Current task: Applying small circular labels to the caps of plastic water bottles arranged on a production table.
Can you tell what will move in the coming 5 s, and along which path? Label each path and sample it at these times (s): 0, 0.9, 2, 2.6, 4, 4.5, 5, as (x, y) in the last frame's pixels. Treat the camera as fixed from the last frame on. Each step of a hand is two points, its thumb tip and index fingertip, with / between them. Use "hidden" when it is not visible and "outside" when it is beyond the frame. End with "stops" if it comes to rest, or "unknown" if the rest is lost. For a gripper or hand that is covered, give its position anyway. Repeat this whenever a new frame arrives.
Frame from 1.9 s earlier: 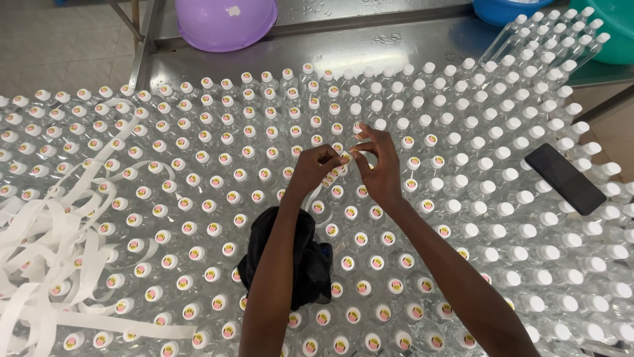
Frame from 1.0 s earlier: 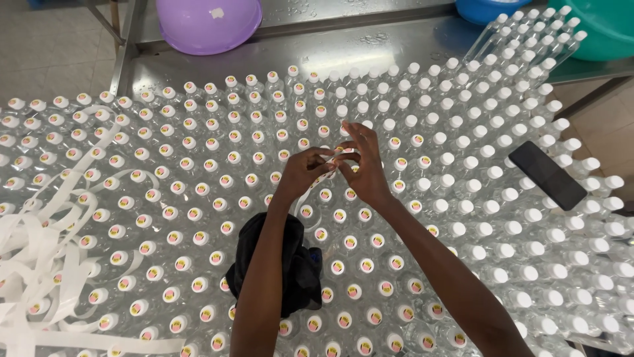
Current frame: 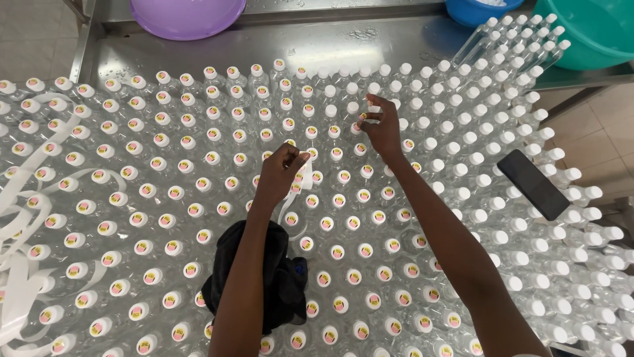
small round pink-yellow stickers: (363, 117) (388, 103) hidden hidden hidden hidden hidden
right hand: (361, 125)/(370, 95) (384, 116)/(392, 92) (380, 124)/(385, 100) (411, 119)/(420, 101) (333, 102)/(334, 104) stops

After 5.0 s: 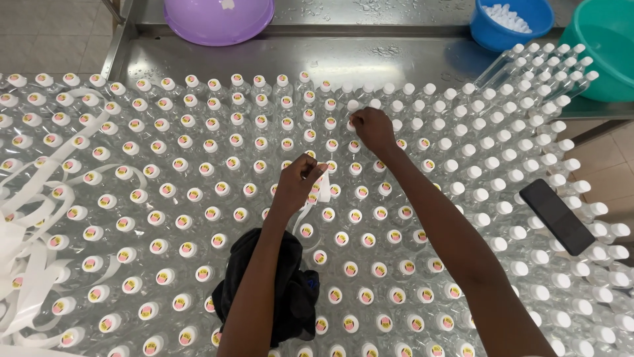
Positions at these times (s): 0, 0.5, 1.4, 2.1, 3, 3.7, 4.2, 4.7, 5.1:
small round pink-yellow stickers: hidden hidden hidden (336, 163) (344, 159) (344, 160) (338, 161) (352, 142) (384, 111)
left hand: (324, 166)/(317, 173) (321, 163)/(316, 169) (329, 168)/(328, 168) (334, 169)/(326, 154) (332, 173)/(329, 170) (335, 172)/(328, 170) (335, 173)/(329, 163) (332, 171)/(322, 172) (329, 173)/(322, 172)
right hand: (353, 119)/(351, 118) (325, 172)/(322, 157) (340, 167)/(340, 162) (338, 168)/(345, 150) (340, 169)/(350, 132) (343, 165)/(359, 125) (340, 170)/(351, 128) (347, 152)/(362, 111) (384, 119)/(398, 83)

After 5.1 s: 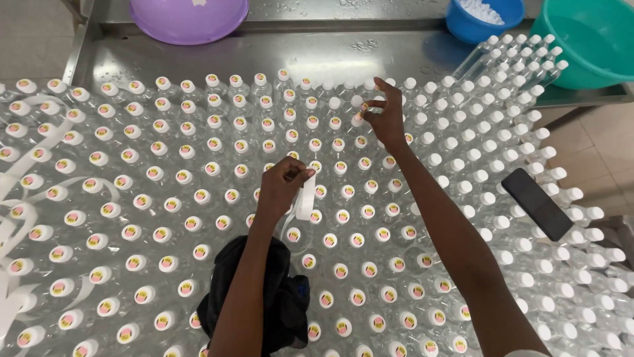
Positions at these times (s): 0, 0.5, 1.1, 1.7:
small round pink-yellow stickers: (365, 106) (376, 104) (389, 101) hidden
right hand: (364, 114)/(377, 77) (360, 120)/(359, 88) (385, 114)/(397, 86) (381, 118)/(390, 85)

